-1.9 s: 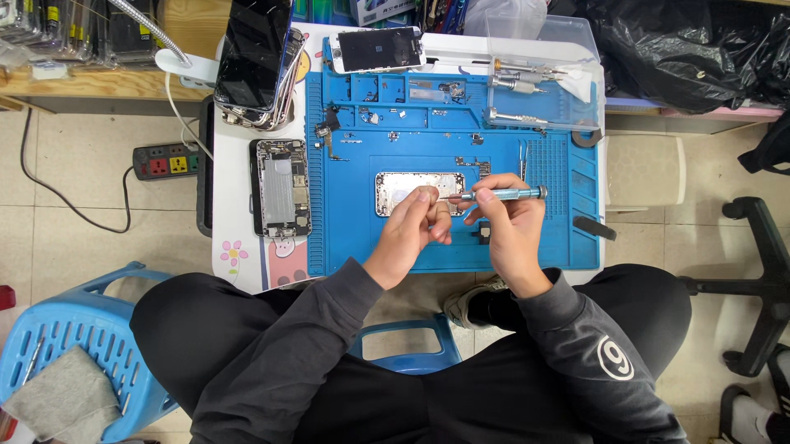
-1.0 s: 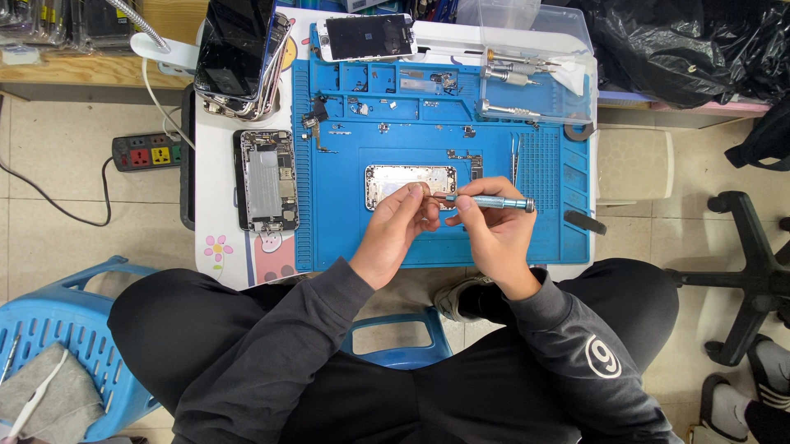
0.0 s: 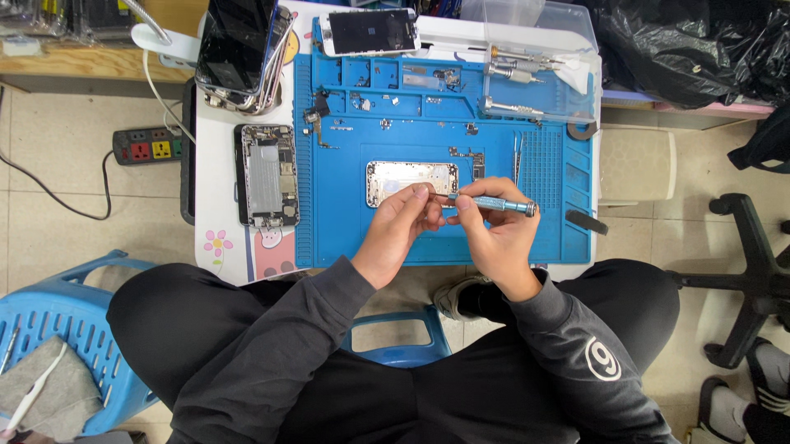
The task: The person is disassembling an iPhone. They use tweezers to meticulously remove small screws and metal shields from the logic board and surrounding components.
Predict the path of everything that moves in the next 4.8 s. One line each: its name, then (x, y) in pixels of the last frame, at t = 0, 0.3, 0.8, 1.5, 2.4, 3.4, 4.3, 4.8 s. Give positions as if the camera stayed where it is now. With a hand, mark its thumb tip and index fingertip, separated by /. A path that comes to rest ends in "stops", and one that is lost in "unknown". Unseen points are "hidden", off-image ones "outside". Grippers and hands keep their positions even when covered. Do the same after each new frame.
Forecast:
light blue precision screwdriver: (489, 202) (492, 203) (494, 201) (497, 198) (497, 195) (497, 197) (503, 187) (504, 187)
left hand: (422, 189)/(443, 198) (423, 190)/(444, 198) (426, 191)/(443, 198) (429, 192)/(444, 196) (427, 192)/(444, 191) (428, 192)/(445, 192) (447, 200)/(446, 191) (448, 203)/(445, 192)
right hand: (461, 197)/(464, 195) (463, 196)/(465, 196) (466, 196)/(467, 197) (467, 193)/(468, 194) (469, 189)/(469, 190) (469, 191)/(469, 192) (484, 181)/(481, 185) (484, 181)/(482, 183)

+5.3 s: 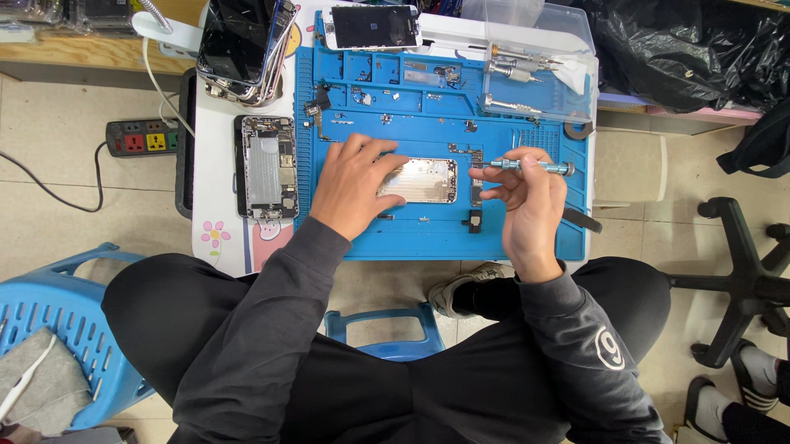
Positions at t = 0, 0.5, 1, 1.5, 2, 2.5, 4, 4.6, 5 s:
light blue precision screwdriver: (526, 165) (509, 168) (494, 182) (471, 194) (465, 194) (460, 195) (456, 197) hidden hidden
silver iPhone rear housing: (412, 180) (419, 187) (420, 192) stops
left hand: (401, 199)/(402, 164) (399, 203)/(412, 169) (411, 199)/(412, 183) (422, 198)/(415, 187) (419, 199)/(410, 191) (416, 201)/(412, 190) (416, 198)/(411, 191) (420, 198)/(415, 193) (416, 195)/(422, 186)
right hand: (531, 160)/(508, 161) (502, 159)/(501, 165) (502, 167)/(489, 178) (456, 184)/(459, 193) (448, 186)/(456, 195) (441, 187)/(450, 194) (440, 193)/(448, 197) (435, 187)/(435, 187) (433, 186)/(444, 192)

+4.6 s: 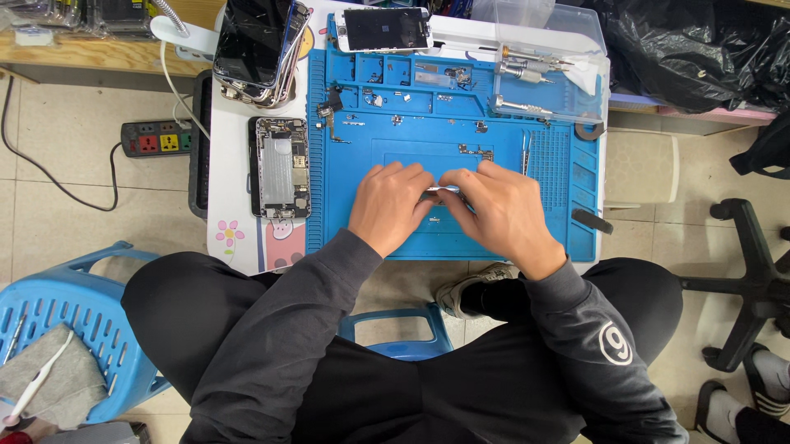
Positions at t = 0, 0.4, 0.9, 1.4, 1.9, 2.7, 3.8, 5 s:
silver iPhone rear housing: (433, 194) (430, 194) (428, 176) stops
left hand: (431, 198)/(427, 194) (428, 196)/(434, 187) (421, 174)/(428, 164) (424, 168)/(426, 162) (422, 172)/(425, 159) (422, 175)/(424, 161) stops
right hand: (448, 187)/(447, 188) (445, 186)/(456, 192) (438, 168)/(446, 165) (440, 154)/(438, 149) stops

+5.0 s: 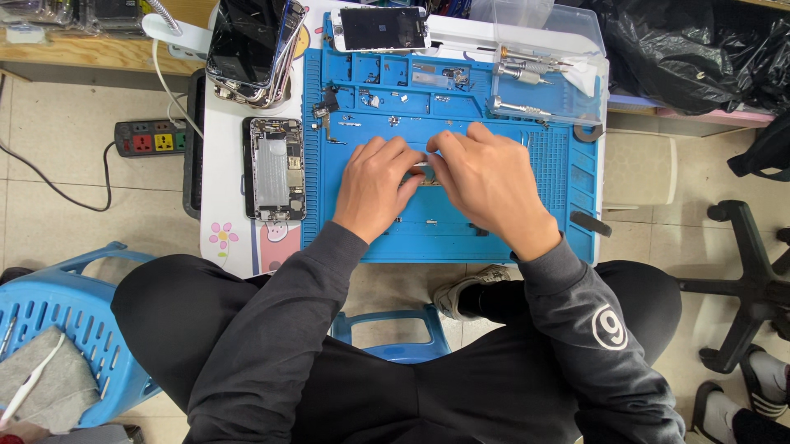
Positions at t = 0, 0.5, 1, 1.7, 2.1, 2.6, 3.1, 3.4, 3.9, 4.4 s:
left hand: (419, 179)/(418, 166) (418, 175)/(419, 165) (418, 177)/(422, 166) (415, 176)/(419, 167) (416, 177)/(420, 166) (407, 175)/(408, 169) (407, 163)/(411, 159) (405, 169)/(412, 167) (404, 180)/(411, 172) (401, 166)/(410, 166)
right hand: (435, 154)/(439, 153) (439, 153)/(442, 156) (444, 158)/(443, 155) (438, 161)/(443, 164) (440, 162)/(445, 166) (438, 159)/(449, 166) (450, 160)/(457, 169) (446, 167)/(459, 178) (451, 172)/(450, 166) (446, 165)/(449, 162)

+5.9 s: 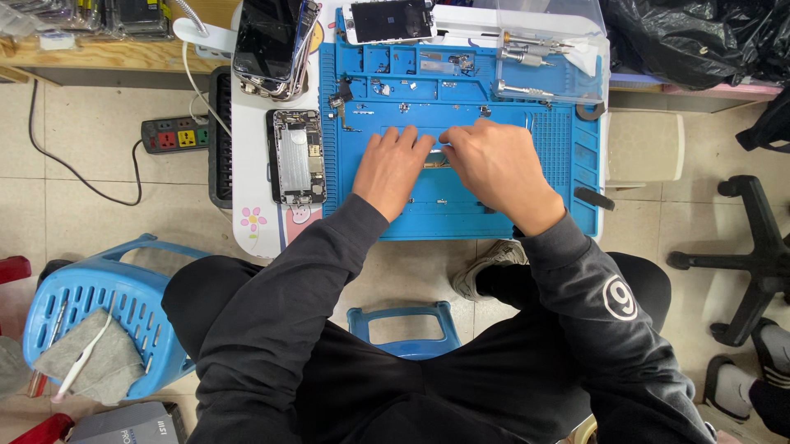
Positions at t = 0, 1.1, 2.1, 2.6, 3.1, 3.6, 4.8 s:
light blue precision screwdriver: hidden (490, 160) (622, 148) (592, 145) hidden hidden (584, 149)
metal tweezers: hidden hidden (543, 147) (543, 147) (543, 147) (534, 138) (472, 88)
left hand: (408, 158)/(423, 146) (421, 168)/(428, 139) (444, 157)/(426, 153) (443, 158)/(426, 151) (441, 160)/(425, 156) (439, 159)/(423, 157) (432, 172)/(426, 154)
right hand: (455, 146)/(462, 153) (499, 153)/(493, 151) (612, 151)/(621, 152) (586, 156)/(596, 158) (534, 144)/(544, 148) (529, 146)/(536, 145) (479, 92)/(477, 88)

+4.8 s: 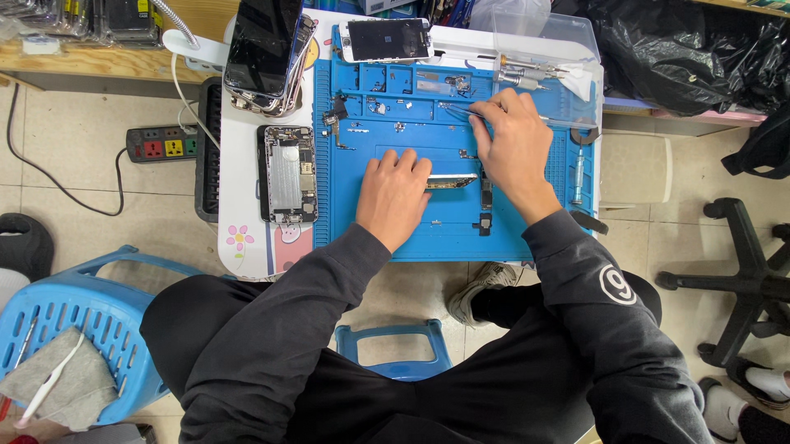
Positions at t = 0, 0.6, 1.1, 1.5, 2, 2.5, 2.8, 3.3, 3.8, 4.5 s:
metal tweezers: (470, 113) (469, 115) (466, 144) (467, 147) (470, 150) (471, 154) (467, 157) (480, 213) (452, 218) (436, 210)
left hand: (426, 192)/(420, 174) (449, 176)/(435, 158) (433, 150)/(438, 149) (431, 154)/(438, 156) (432, 155)/(439, 157) (432, 158)/(438, 159) (435, 158)/(438, 153) (418, 177)/(428, 170) (406, 177)/(431, 161) (409, 179)/(429, 157)
right hand: (475, 114)/(473, 111) (478, 117)/(478, 114) (479, 144)/(474, 142) (477, 147)/(473, 146) (480, 147)/(475, 145) (479, 148)/(476, 149) (480, 148)/(476, 149) (487, 201)/(479, 202) (459, 216)/(449, 210) (455, 211)/(443, 205)

